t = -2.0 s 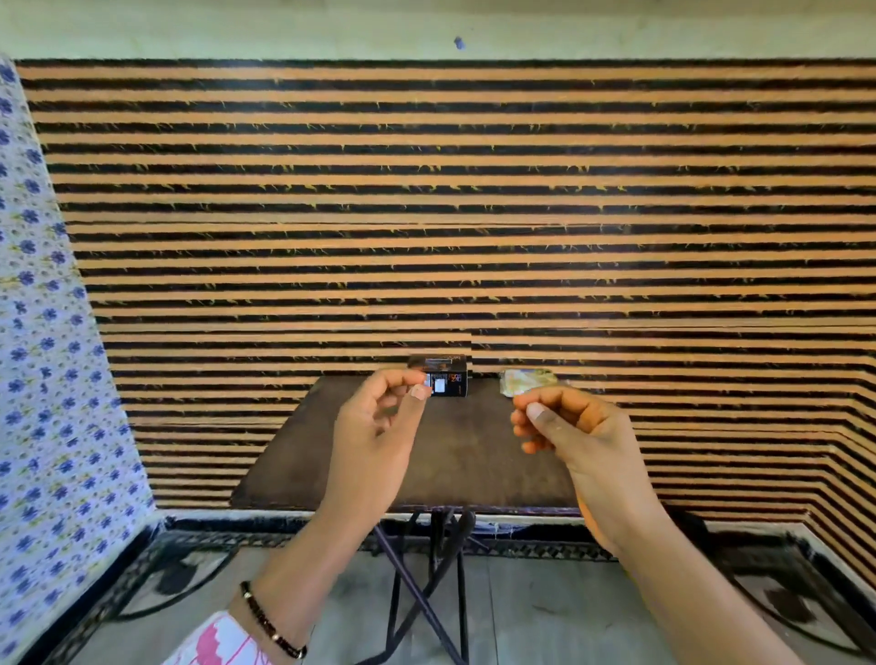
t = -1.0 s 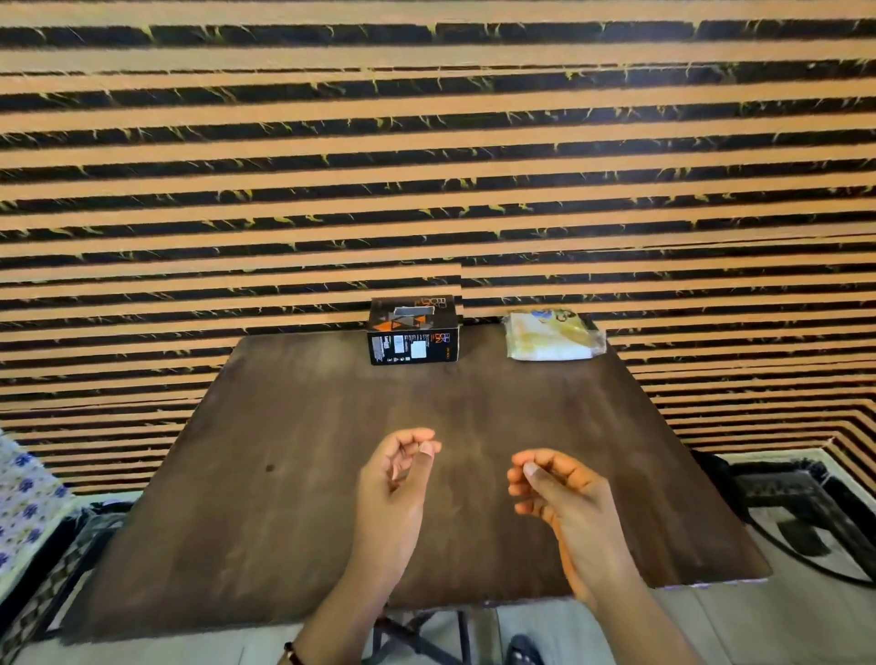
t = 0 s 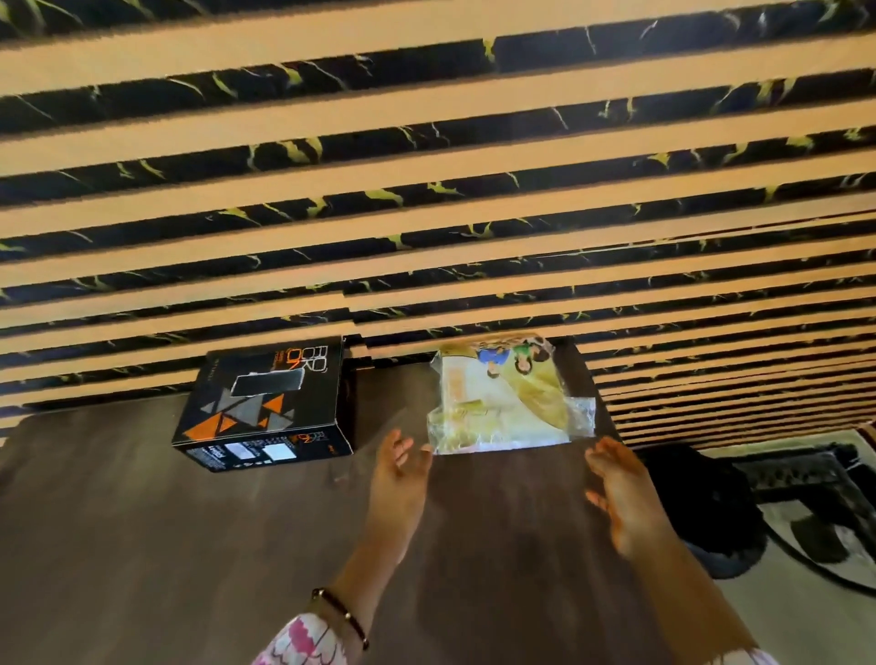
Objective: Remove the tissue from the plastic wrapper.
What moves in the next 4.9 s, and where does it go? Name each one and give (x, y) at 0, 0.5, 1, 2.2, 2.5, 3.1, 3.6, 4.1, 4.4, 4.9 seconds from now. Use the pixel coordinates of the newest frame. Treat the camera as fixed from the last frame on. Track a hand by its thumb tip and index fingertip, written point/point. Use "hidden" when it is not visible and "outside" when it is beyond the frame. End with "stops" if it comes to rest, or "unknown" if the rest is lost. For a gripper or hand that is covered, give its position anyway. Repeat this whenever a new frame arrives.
clear and yellow printed plastic wrapper: (504, 396) (494, 422) (412, 593) outside outside outside outside (331, 646) (344, 648) outside
stack of white tissues with orange border: (501, 399) (492, 425) (413, 596) outside outside outside outside (328, 649) (339, 642) (329, 664)
left hand: (427, 447)/(402, 428) (440, 476)/(429, 442) outside/(307, 646) outside/(344, 652) outside/(343, 648) outside/(340, 648) outside/(333, 648) outside outside outside
right hand: (584, 451)/(594, 432) (564, 500)/(552, 457) outside outside outside outside outside outside outside outside

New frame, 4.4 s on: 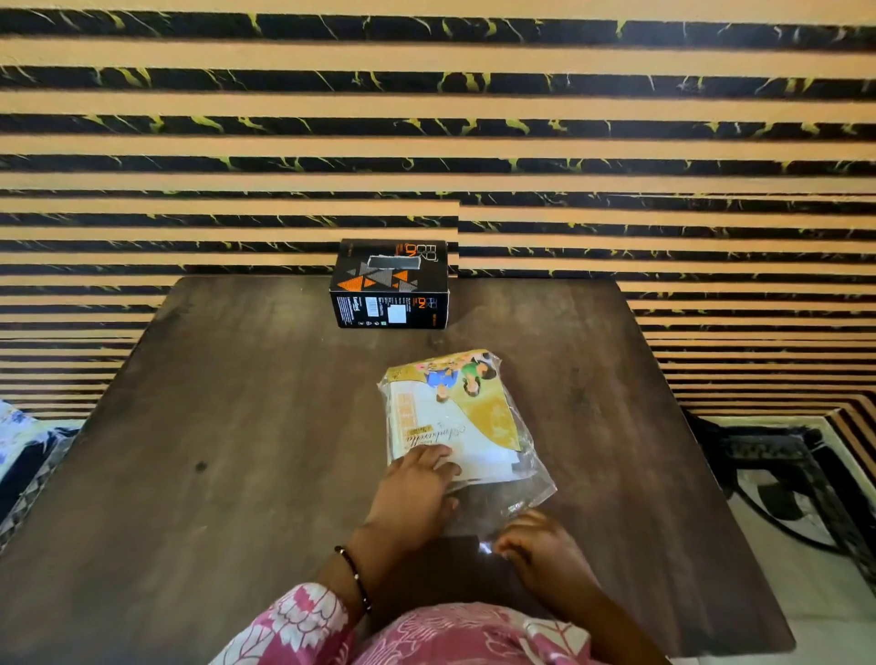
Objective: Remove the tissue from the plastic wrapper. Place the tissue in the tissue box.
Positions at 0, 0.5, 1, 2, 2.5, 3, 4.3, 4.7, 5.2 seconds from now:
clear and yellow printed plastic wrapper: (456, 425) (459, 424) (458, 422) (458, 418) (449, 419) (462, 452) (441, 446) (436, 451) (399, 480)
stack of white tissues with orange border: (452, 422) (455, 420) (453, 418) (454, 414) (441, 417) (444, 444) (620, 440) stops
left hand: (455, 494)/(460, 462) (468, 471)/(470, 467) (477, 466)/(485, 461) (497, 473)/(508, 456) (501, 470)/(512, 451) (489, 468)/(492, 455) (390, 476)/(334, 440) (405, 487)/(351, 445) (384, 506)/(376, 495)
right hand: (503, 550)/(494, 555) (483, 516)/(472, 514) (483, 499)/(478, 494) (500, 459)/(500, 443) (483, 444)/(463, 436) (468, 461)/(467, 450) (615, 456)/(605, 453) (562, 489)/(551, 496) (483, 479)/(471, 469)

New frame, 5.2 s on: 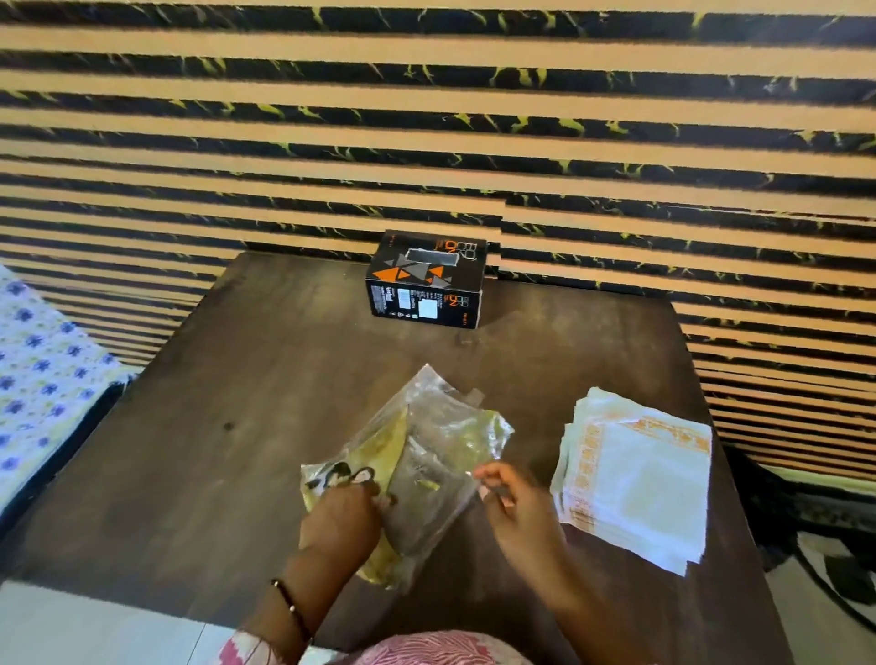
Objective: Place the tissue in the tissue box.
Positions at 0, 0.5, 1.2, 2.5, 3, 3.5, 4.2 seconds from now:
clear and yellow printed plastic wrapper: (408, 473) (415, 465) (262, 422) (224, 413) stops
black and orange tissue box: (427, 278) (427, 278) (427, 278) (430, 275) (425, 366) (417, 410) (411, 433)
left hand: (383, 495)/(378, 483) (381, 509)/(361, 481) (220, 445)/(195, 414) (394, 301)/(379, 289) (367, 410)/(354, 382) (353, 421)/(345, 395) (466, 447)/(459, 392)
right hand: (481, 488)/(469, 475) (386, 538)/(419, 463) (243, 514)/(242, 494) (470, 317)/(483, 290) (483, 453)/(489, 408) (492, 461)/(489, 428) (497, 424)/(492, 392)

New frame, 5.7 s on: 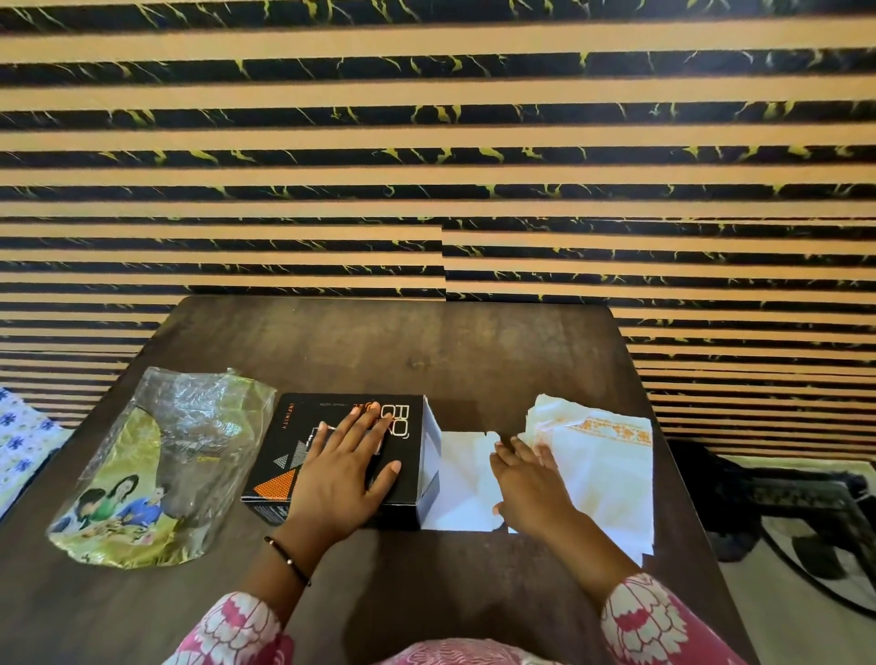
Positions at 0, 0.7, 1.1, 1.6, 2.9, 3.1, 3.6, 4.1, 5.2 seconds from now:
black and orange tissue box: (342, 459) (334, 453) (330, 454) (328, 452) (320, 451) (319, 448) (318, 448) (320, 441) (326, 448)
left hand: (394, 459)/(387, 410) (425, 448)/(414, 396) (446, 505)/(429, 414) (427, 512)/(429, 405) (413, 431)/(398, 386) (407, 423)/(397, 382) (404, 419)/(397, 381) (407, 424)/(400, 382) (419, 439)/(407, 388)
right hand: (491, 499)/(492, 446) (489, 495)/(482, 445) (481, 502)/(481, 441) (478, 501)/(480, 444) (440, 476)/(441, 421) (426, 439)/(416, 431) (378, 503)/(392, 497) (404, 444)/(410, 386) (498, 456)/(495, 417)

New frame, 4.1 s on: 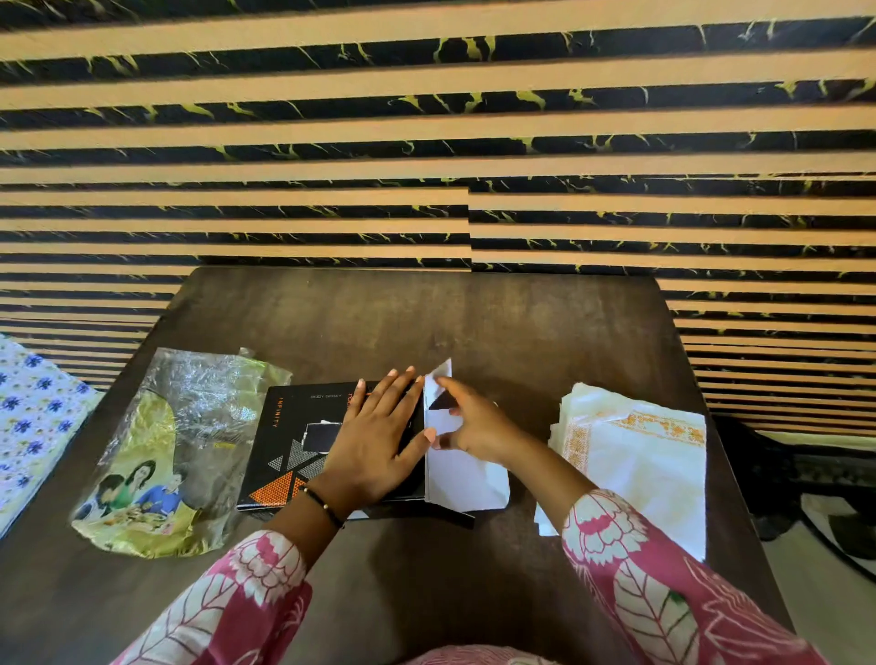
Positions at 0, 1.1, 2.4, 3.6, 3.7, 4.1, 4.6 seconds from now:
stack of white tissues with orange border: (632, 466) (632, 466) (624, 471) hidden hidden (530, 463) (591, 501)
black and orange tissue box: (335, 447) (341, 460) (342, 469) stops
left hand: (431, 426)/(422, 373) (444, 442)/(430, 379) (547, 576)/(558, 520) unknown
right hand: (427, 440)/(434, 374) (532, 458)/(528, 415) (640, 513)/(636, 455) unknown

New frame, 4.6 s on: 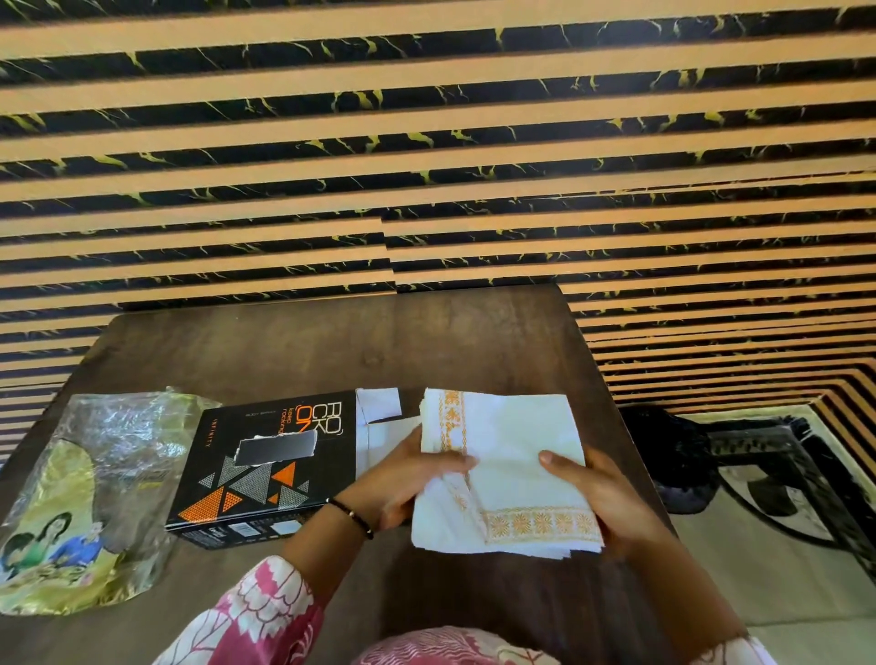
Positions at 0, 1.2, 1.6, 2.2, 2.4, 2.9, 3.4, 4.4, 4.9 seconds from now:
stack of white tissues with orange border: (504, 472) (504, 437) (467, 514) (456, 504) (453, 514) (457, 507) (451, 484) (431, 493) (436, 477)
black and orange tissue box: (266, 466) (268, 467) (293, 457) (293, 456) (295, 457) (298, 456) (297, 459) (289, 462) (286, 465)
left hand: (477, 464)/(481, 436) (385, 478)/(350, 404) (366, 518)/(371, 424) (364, 528)/(384, 434) (369, 526)/(390, 439) (405, 507)/(400, 452) (386, 504)/(407, 489) (369, 507)/(382, 433) (397, 505)/(383, 509)
right hand: (536, 460)/(525, 450) (563, 456)/(560, 456) (511, 498)/(500, 480) (496, 490)/(484, 456) (493, 495)/(480, 458) (492, 487)/(477, 456) (496, 452)/(481, 441) (471, 489)/(467, 464) (480, 485)/(477, 453)

